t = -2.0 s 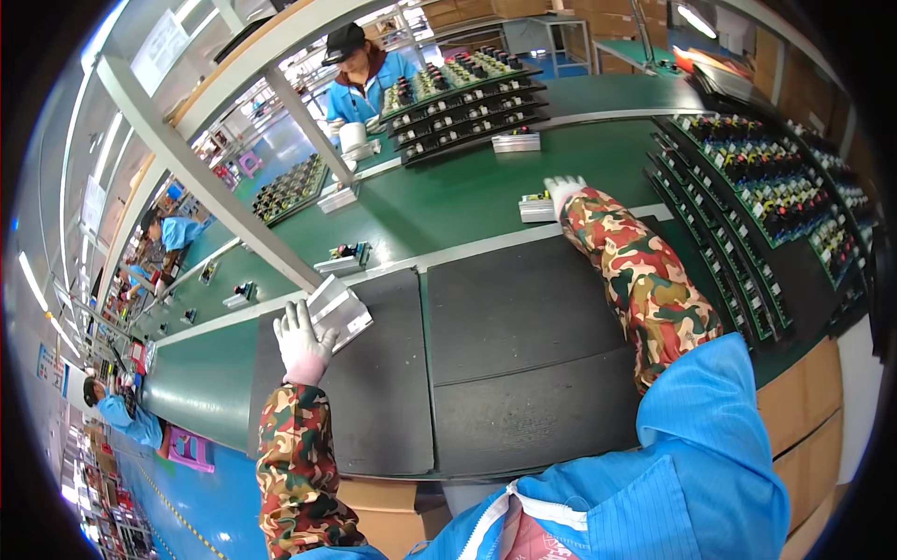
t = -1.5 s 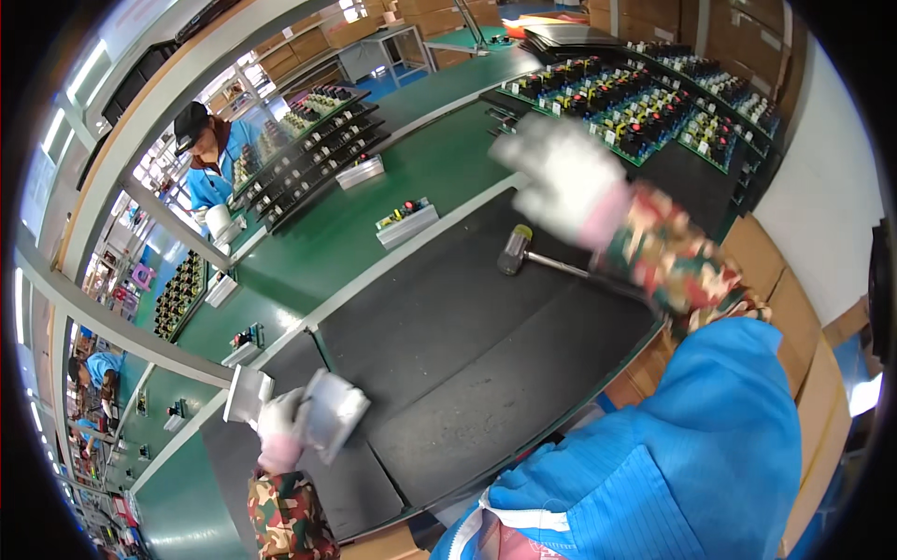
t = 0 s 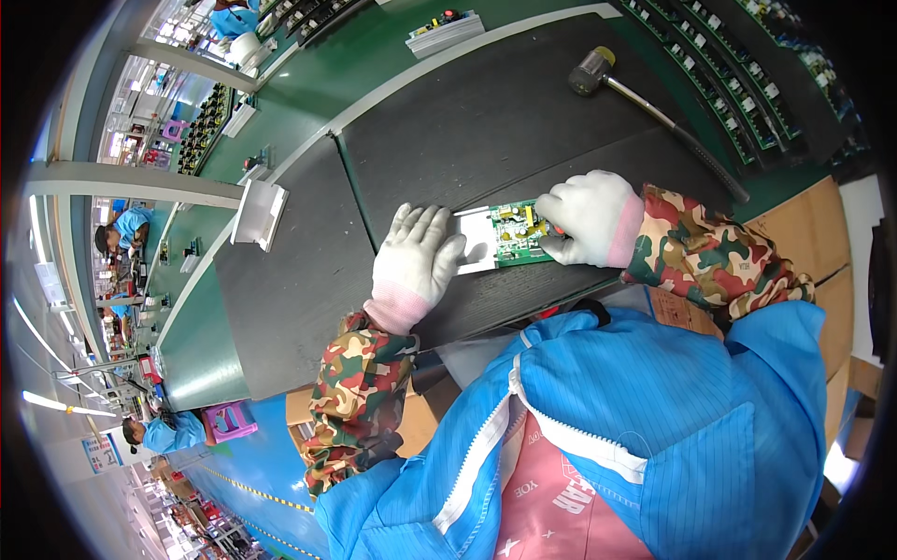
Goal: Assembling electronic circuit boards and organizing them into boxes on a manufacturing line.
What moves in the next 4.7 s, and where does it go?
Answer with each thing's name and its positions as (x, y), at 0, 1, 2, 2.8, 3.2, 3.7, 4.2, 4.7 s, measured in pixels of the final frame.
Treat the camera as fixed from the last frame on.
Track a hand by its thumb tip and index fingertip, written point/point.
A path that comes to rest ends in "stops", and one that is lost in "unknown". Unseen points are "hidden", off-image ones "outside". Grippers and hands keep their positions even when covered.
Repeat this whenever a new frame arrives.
aluminum housing: (460, 241) (459, 243) (460, 247) (476, 244) (469, 245) (484, 234) (502, 238) (487, 109)
green circuit board: (533, 232) (533, 237) (491, 239) (484, 235) (467, 238) (482, 225) (483, 150) (482, 98)
left hand: (456, 241)/(442, 212) (456, 244)/(443, 214) (454, 243)/(440, 213) (370, 248)/(421, 208) (396, 228)/(419, 199) (475, 268)/(465, 251) (501, 259)/(484, 232) (266, 205)/(225, 209)
right hand: (548, 245)/(555, 219) (551, 250)/(560, 224) (513, 257)/(517, 231) (517, 206)/(499, 157) (512, 196)/(487, 157) (536, 250)/(541, 224) (533, 240)/(497, 194) (531, 108)/(499, 75)

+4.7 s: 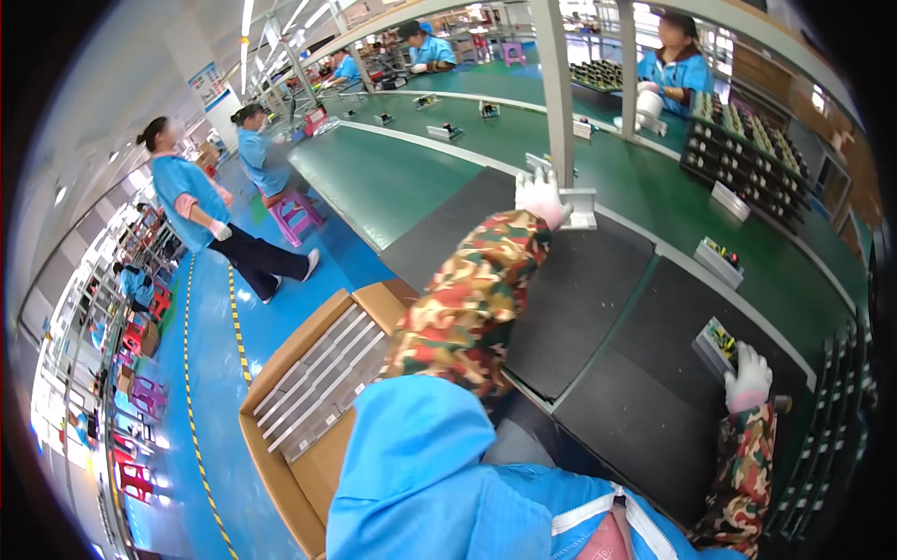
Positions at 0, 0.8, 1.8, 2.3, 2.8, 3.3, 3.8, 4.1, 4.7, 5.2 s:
aluminum housing: (569, 209) (631, 400) (640, 395) (639, 396) (637, 397) (636, 397) (636, 398) (631, 396) (647, 419) (646, 416)
green circuit board: hidden hidden (825, 471) (672, 445) (672, 444) (670, 444) (650, 416) stops
left hand: (571, 212)/(549, 171) (640, 372)/(654, 361) (640, 397)/(645, 378) unknown
right hand: (729, 380)/(742, 344) (693, 400)/(721, 359) unknown

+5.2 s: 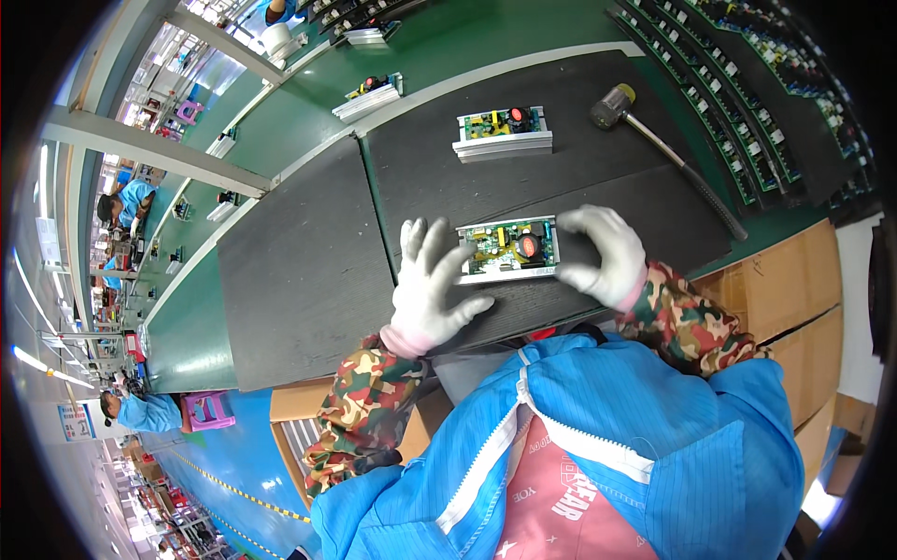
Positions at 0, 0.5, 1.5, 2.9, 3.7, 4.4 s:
aluminum housing: (502, 134) (502, 134) (506, 133) outside stops
green circuit board: (500, 125) (500, 125) (505, 125) outside stops
aluminum housing: (507, 252) (511, 252) (516, 254) (516, 254) (547, 40) (484, 33)
green circuit board: (510, 246) (512, 245) (516, 249) (516, 249) (549, 31) hidden
left hand: (488, 301)/(468, 245) (484, 286)/(480, 265) (401, 203)/(368, 187) (411, 201)/(391, 186) (407, 201)/(392, 198) (270, 420)/(255, 429)
right hand: (555, 278)/(566, 224) (539, 286)/(546, 258) (538, 151)/(515, 115) (551, 267)/(518, 210) (563, 36)/(559, 19) (455, 117)/(406, 98)

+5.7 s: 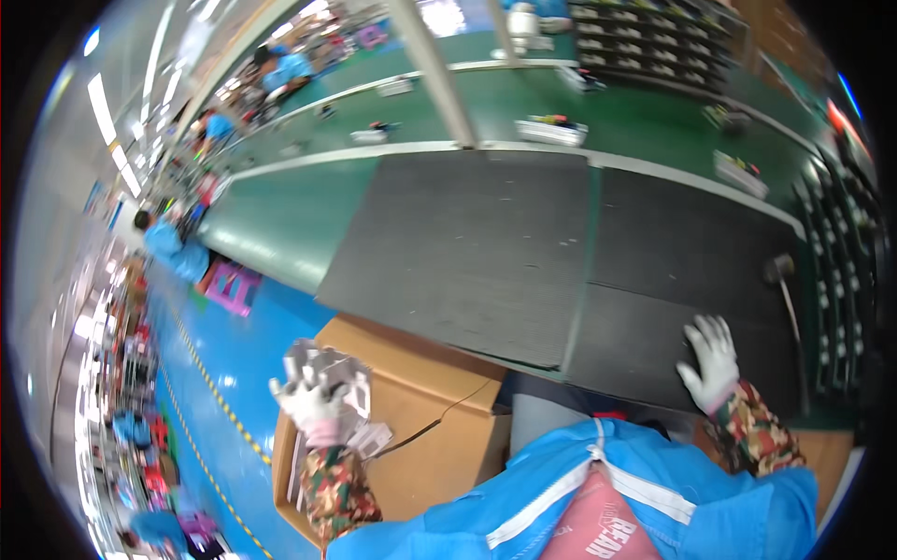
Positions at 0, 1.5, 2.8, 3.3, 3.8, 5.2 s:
bunch of aluminum housings: (329, 378) (585, 193) stops
bunch of aluminum housings: hidden hidden (339, 376) (571, 297) stops
left hand: (346, 392)/(323, 367) (371, 458)/(353, 434) (344, 402)/(327, 394) (539, 307)/(540, 288) (428, 323)/(410, 277) (376, 487)/(363, 476)
right hand: (684, 371)/(692, 331) (703, 358)/(705, 328) (698, 365)/(701, 336) (690, 377)/(695, 350) (700, 365)/(703, 337) (713, 356)/(712, 332)

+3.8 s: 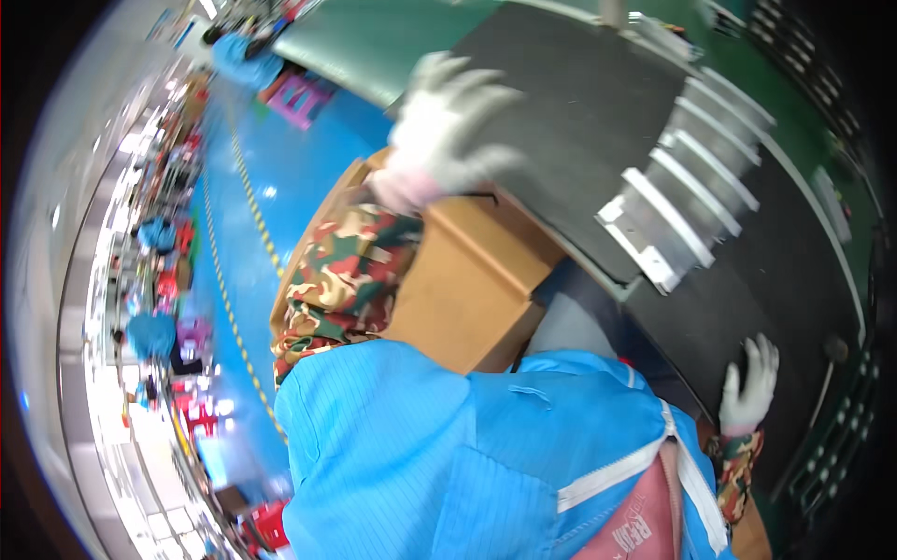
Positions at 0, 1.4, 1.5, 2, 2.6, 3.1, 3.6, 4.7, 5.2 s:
bunch of aluminum housings: hidden (361, 311) (378, 302) (536, 75) (607, 59) stops
bunch of aluminum housings: hidden hidden hidden hidden hidden hidden hidden (362, 224) (385, 238)
left hand: (503, 160)/(502, 102) (372, 326)/(363, 311) (380, 320)/(370, 308) (501, 90)/(499, 73) (597, 83)/(607, 50) (296, 263)/(281, 260) (336, 300)/(329, 294) (356, 226)/(342, 221) (391, 248)/(377, 237)

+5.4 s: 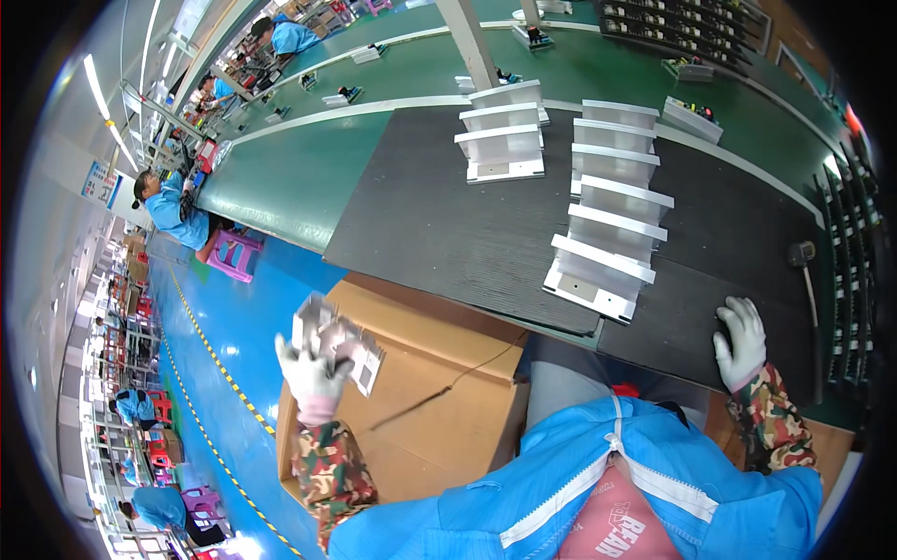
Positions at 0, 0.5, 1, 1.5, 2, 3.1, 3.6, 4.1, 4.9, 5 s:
bunch of aluminum housings: (341, 343) (484, 234) stops
bunch of aluminum housings: (304, 472) (304, 472) (304, 472) (325, 471) (310, 483) (388, 148) (425, 141) (424, 140) (437, 133) (431, 140)
left hand: (348, 363)/(334, 357) (474, 238)/(476, 220) (486, 267)/(475, 206) (324, 482)/(296, 473) (322, 493)/(304, 486) (379, 164)/(372, 154) (417, 170)/(418, 143) (292, 201)/(287, 189) (427, 78)/(427, 110) (398, 65)/(410, 96)
right hand: (721, 339)/(725, 312) (717, 342)/(722, 315) (724, 336)/(726, 310) (738, 319)/(737, 297) (728, 317)/(725, 296) (719, 345)/(724, 319) (716, 348)/(720, 323) (724, 342)/(727, 318) (718, 353)/(725, 329) (719, 352)/(723, 327)

